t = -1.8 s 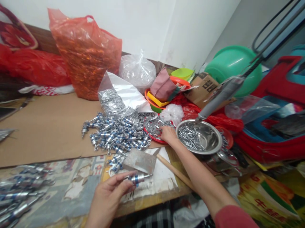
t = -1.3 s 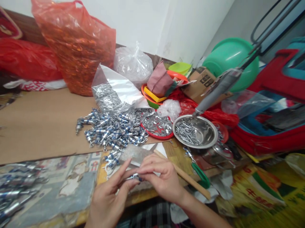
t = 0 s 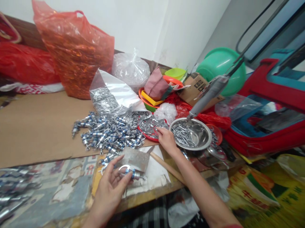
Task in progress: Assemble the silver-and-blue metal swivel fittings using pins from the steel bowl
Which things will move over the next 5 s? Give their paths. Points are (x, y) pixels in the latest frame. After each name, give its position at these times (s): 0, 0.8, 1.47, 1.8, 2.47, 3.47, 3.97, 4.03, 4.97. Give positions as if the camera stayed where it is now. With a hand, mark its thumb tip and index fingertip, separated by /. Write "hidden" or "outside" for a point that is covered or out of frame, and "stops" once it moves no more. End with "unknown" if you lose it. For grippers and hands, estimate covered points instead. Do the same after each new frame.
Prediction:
silver-and-blue swivel fitting: (132, 173) (132, 171) (132, 171) (133, 171) (134, 172) (133, 174) (129, 166) (129, 168) (131, 173)
left hand: (133, 171)/(124, 157) (131, 169)/(115, 157) (131, 169)/(115, 158) (131, 169)/(115, 158) (131, 168)/(113, 157) (129, 173)/(128, 172) (129, 169)/(131, 161) (129, 169)/(132, 163) (132, 176)/(130, 164)
right hand: (158, 133)/(154, 131) (137, 164)/(133, 168) (136, 179)/(134, 179) (158, 162)/(158, 154) (157, 172)/(145, 160) (151, 128)/(152, 124) (132, 167)/(129, 167) (131, 169)/(129, 168) (136, 181)/(133, 176)

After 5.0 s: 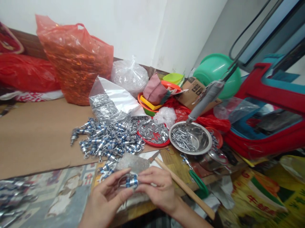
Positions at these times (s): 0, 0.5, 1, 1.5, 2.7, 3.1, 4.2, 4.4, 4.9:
wooden-handled hammer: (181, 184) (181, 184) (181, 184) (181, 184) (178, 178) (178, 185) stops
silver-and-blue swivel fitting: (131, 181) (131, 178) (129, 177) (129, 179) (73, 183) (33, 202) stops
silver-and-blue swivel fitting: hidden hidden hidden hidden hidden (99, 166) (126, 172) (125, 171) (128, 176)
left hand: (132, 185)/(130, 172) (131, 178)/(120, 161) (130, 177)/(118, 161) (130, 178)/(118, 162) (88, 185)/(81, 167) (106, 168)/(104, 166) (125, 175)/(124, 175) (126, 174)/(129, 165) (126, 175)/(132, 172)
right hand: (136, 190)/(133, 185) (155, 138)/(154, 137) (138, 170)/(129, 174) (150, 171)/(138, 168) (164, 168)/(161, 159) (153, 128)/(152, 126) (131, 166)/(125, 169) (131, 170)/(126, 173) (134, 177)/(129, 178)

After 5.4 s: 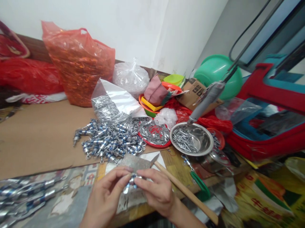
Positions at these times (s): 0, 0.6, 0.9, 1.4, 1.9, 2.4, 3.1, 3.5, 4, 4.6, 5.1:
wooden-handled hammer: (183, 188) (183, 188) (183, 188) (183, 188) (183, 188) (183, 188) (178, 186) (171, 174) (172, 179) stops
silver-and-blue swivel fitting: (132, 180) (133, 178) (134, 179) (133, 179) (131, 177) (131, 179) (133, 179) (133, 180) (139, 188) (133, 184) (134, 191)
left hand: (130, 176)/(132, 177) (135, 177)/(119, 160) (136, 178)/(119, 161) (135, 179)/(116, 161) (134, 178)/(118, 160) (134, 178)/(117, 161) (134, 178)/(116, 161) (134, 178)/(125, 163) (135, 182)/(136, 183) (133, 185)/(129, 165) (135, 193)/(139, 186)
right hand: (143, 185)/(132, 183) (158, 136)/(153, 133) (154, 133)/(154, 130) (147, 148)/(146, 149) (137, 176)/(131, 180) (146, 181)/(136, 178) (164, 184)/(150, 171) (157, 171)/(151, 159) (160, 145)/(158, 146) (140, 178)/(134, 182) (137, 189)/(140, 182)

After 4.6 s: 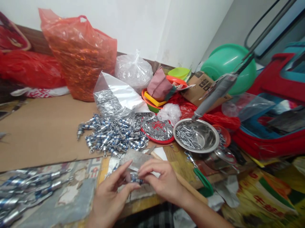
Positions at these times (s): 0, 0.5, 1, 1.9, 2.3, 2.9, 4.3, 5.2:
silver-and-blue swivel fitting: (136, 179) (137, 186) (141, 187) (136, 174) (136, 174) (132, 171) (136, 173) (136, 178)
left hand: (136, 180)/(132, 160) (138, 188)/(142, 181) (134, 184)/(136, 186) (136, 172)/(127, 158) (136, 172)/(125, 159) (135, 173)/(125, 158) (136, 171)/(124, 158) (132, 176)/(132, 173)
right hand: (143, 173)/(137, 178) (141, 184)/(143, 178) (146, 195)/(144, 181) (160, 142)/(156, 140) (160, 133)/(158, 133) (136, 168)/(133, 172) (170, 177)/(165, 162) (159, 135)/(155, 135)

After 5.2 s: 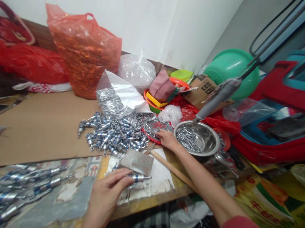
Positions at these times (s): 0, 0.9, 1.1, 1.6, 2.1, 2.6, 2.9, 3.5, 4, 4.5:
silver-and-blue swivel fitting: (137, 178) (143, 182) (141, 181) (138, 180) (139, 177) (140, 186) (138, 188) (137, 181) (140, 178) (138, 180)
left hand: (132, 176)/(132, 173) (138, 180)/(140, 179) (137, 179)/(139, 180) (140, 188)/(135, 168) (140, 181)/(137, 168) (137, 180)/(133, 172) (137, 179)/(131, 166) (139, 183)/(124, 161) (141, 177)/(127, 157) (139, 176)/(125, 155)
right hand: (160, 136)/(155, 136) (145, 190)/(141, 178) (154, 197)/(140, 190) (145, 187)/(138, 184) (154, 173)/(151, 163) (150, 199)/(140, 193) (148, 192)/(141, 191) (144, 189)/(141, 172) (150, 175)/(147, 160) (159, 138)/(157, 131)

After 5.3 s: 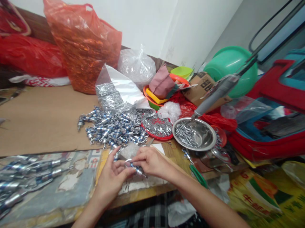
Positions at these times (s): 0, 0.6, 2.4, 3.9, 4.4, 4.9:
wooden-handled hammer: (172, 164) (171, 164) (178, 172) stops
silver-and-blue swivel fitting: hidden hidden (113, 162) (135, 164) (133, 166) (135, 173)
left hand: (134, 167)/(120, 147) (135, 165)/(121, 147) (99, 147)/(100, 140) (129, 165)/(131, 160) (126, 171)/(132, 168) (130, 174)/(137, 177)
right hand: (134, 163)/(129, 164) (162, 160)/(162, 156) (161, 140)/(158, 137) (135, 168)/(137, 157) (137, 174)/(132, 170) (135, 179)/(135, 174)

